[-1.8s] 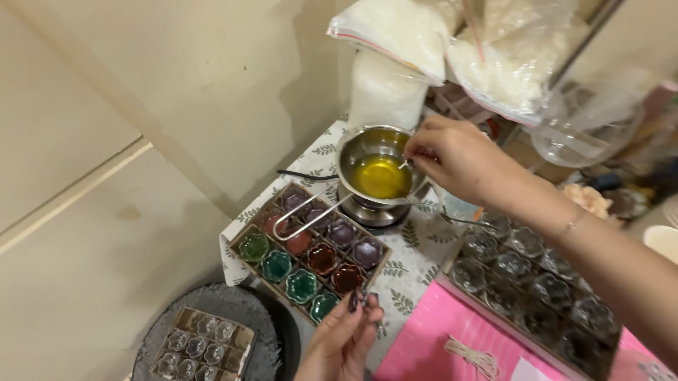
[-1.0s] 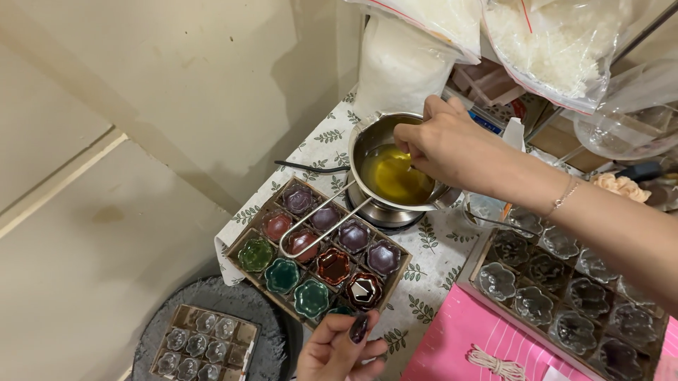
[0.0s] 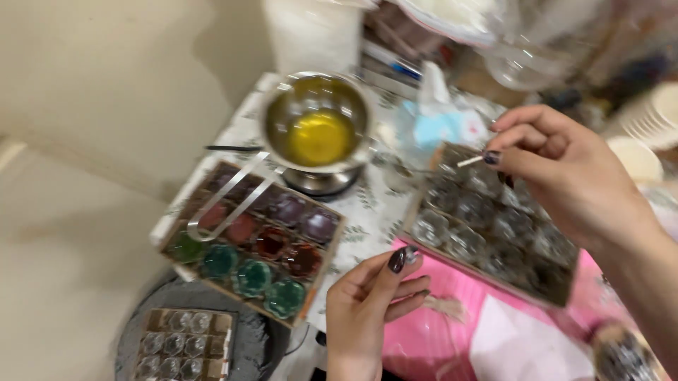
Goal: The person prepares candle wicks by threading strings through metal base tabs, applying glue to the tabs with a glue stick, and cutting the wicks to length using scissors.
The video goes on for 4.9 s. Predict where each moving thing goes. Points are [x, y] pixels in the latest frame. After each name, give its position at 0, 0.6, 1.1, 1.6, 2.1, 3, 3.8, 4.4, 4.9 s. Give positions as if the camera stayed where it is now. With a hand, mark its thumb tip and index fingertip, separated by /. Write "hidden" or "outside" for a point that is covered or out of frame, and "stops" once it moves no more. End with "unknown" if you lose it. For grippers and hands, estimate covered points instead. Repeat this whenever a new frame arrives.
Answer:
short white wick piece: [471, 161] [637, 304] [638, 324] [634, 329] [641, 335] [643, 336] [642, 334] [654, 333] outside
small round metal wick tab: [411, 255] [586, 291] [603, 308] [605, 315] [603, 317] [597, 315] [600, 315] [632, 326] outside
left hand: [393, 261]/[407, 254] [556, 297]/[564, 285] [578, 320]/[581, 299] [585, 329]/[585, 306] [588, 336]/[585, 307] [579, 332]/[577, 304] [585, 339]/[578, 301] [585, 330]/[581, 300] [614, 348]/[602, 309]
right hand: [503, 155]/[500, 130] outside [665, 351]/outside [659, 357]/outside [655, 362]/outside [654, 362]/outside [658, 357]/outside outside outside

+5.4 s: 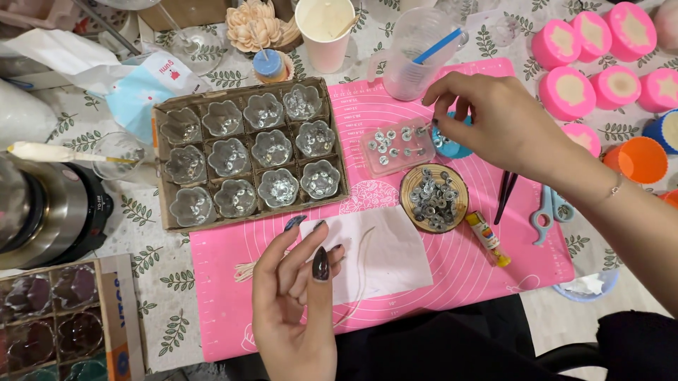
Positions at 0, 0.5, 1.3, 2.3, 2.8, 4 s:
bundle of white wick string: [245, 272] [245, 272] [245, 272] [269, 265] stops
left hand: [323, 269]/[293, 230] [320, 265]/[290, 229] [321, 267]/[341, 270] [371, 232]/[371, 228] [367, 239]/[364, 219] [439, 195]/[432, 170]
right hand: [441, 121]/[429, 98] [438, 132]/[428, 114] [532, 126]/[539, 100] [458, 183]/[455, 174] [466, 180]/[461, 169] [456, 206]/[450, 198]

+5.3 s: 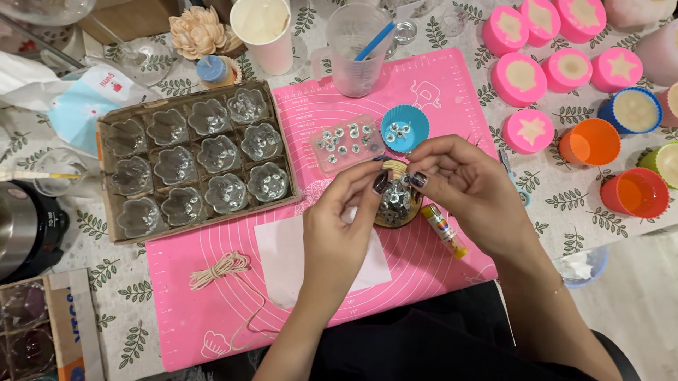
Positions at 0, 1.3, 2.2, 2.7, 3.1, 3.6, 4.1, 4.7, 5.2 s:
small round metal wick tab: hidden hidden [272, 252] [281, 247] [289, 247] [294, 244] [298, 234] [298, 240] [314, 241]
bundle of white wick string: [219, 271] [216, 279] [211, 278] [202, 284] stops
left hand: [377, 188]/[376, 165] [346, 214]/[345, 193] [241, 243]/[273, 199] [235, 247]/[275, 198] [247, 248]/[280, 198] [253, 249]/[282, 199] [267, 248]/[288, 199] [277, 248]/[289, 204] [297, 250]/[305, 208]
right hand: [420, 180]/[413, 158] [362, 197]/[356, 152] [348, 236]/[330, 220] [325, 254]/[317, 240] [312, 250]/[311, 237] [312, 252]/[313, 239] [315, 243]/[318, 232] [313, 246]/[314, 236] [333, 245]/[328, 234]

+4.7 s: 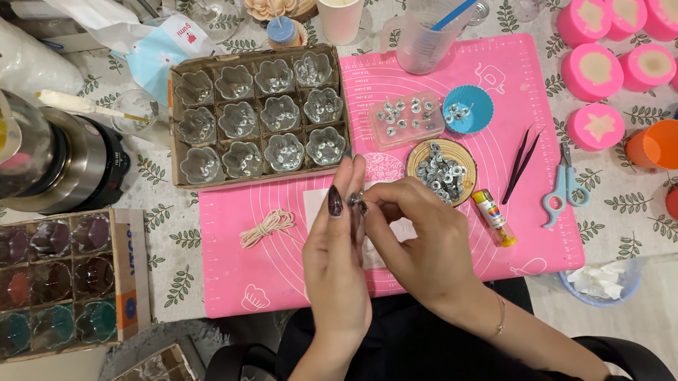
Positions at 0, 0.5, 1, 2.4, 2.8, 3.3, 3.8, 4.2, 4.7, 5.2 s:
small round metal wick tab: [354, 200] [369, 204] [371, 221] hidden hidden hidden hidden hidden hidden hidden
light blue scissors: [565, 187] [565, 187] [565, 187] [565, 187] [559, 184] [567, 188] [485, 254] [398, 273] stops
left hand: [335, 204]/[346, 164] [354, 210]/[361, 170] [330, 200]/[357, 166] [425, 205]/[428, 190] [373, 220]/[377, 200] [347, 223]/[347, 214] [355, 227]/[354, 217] [355, 239]/[356, 226] [355, 242]/[357, 228] [347, 239]/[348, 229]
right hand: [368, 209]/[371, 198] [388, 210]/[383, 198] [396, 204]/[388, 192] [511, 169]/[510, 145] [549, 205]/[577, 173] [568, 216]/[586, 188] [486, 261]/[474, 221] [402, 291]/[380, 257] [407, 283]/[385, 252] [407, 285]/[382, 266]

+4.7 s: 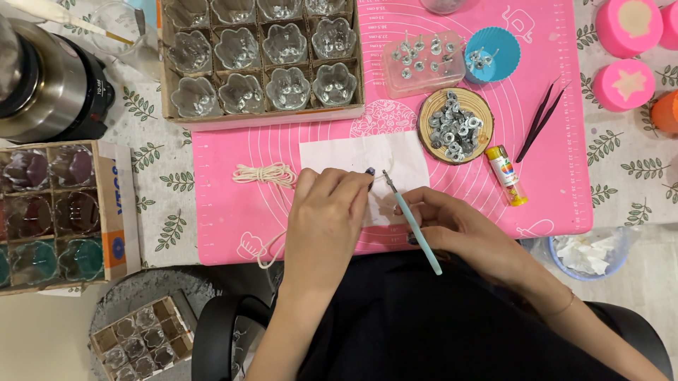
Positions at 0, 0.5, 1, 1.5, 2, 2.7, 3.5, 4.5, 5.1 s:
light blue scissors: [411, 220] [408, 223] [430, 225] [598, 145] [577, 120] stops
short white wick piece: hidden [376, 160] [376, 160] [399, 172] [429, 188] [169, 127] outside outside outside
left hand: [363, 192]/[366, 176] [354, 189]/[356, 178] [362, 180]/[361, 153] [398, 174]/[392, 169] [407, 205]/[410, 199] [202, 248]/[204, 214] [215, 203]/[234, 184] [197, 224]/[213, 212] [142, 237]/[153, 216]
right hand: [414, 237]/[392, 208] [414, 240]/[387, 221] [447, 249]/[418, 196] [593, 163]/[602, 148] [448, 197]/[434, 163] [214, 263]/[147, 245] outside outside outside

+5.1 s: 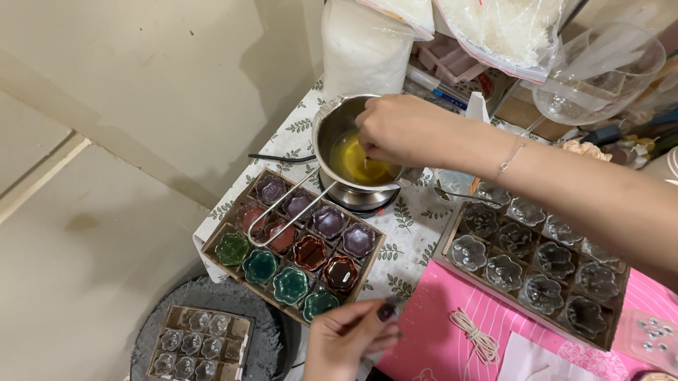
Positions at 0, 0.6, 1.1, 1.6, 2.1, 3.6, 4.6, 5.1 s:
small round metal wick tab: hidden [414, 252] [585, 304] [661, 344] [669, 348] [654, 351] [641, 348] [635, 346]
short white wick piece: [367, 161] [490, 236] [631, 322] outside outside [664, 365] [657, 363] [649, 355]
left hand: [380, 312]/[387, 299] [393, 264]/[411, 251] [560, 306]/[571, 298] [648, 354]/[643, 336] [656, 357]/[652, 339] [645, 354]/[638, 338] [631, 351]/[628, 336] [621, 350]/[619, 331]
right hand: [371, 154]/[378, 150] [480, 168]/[480, 155] [670, 347]/[657, 330] outside outside outside outside outside

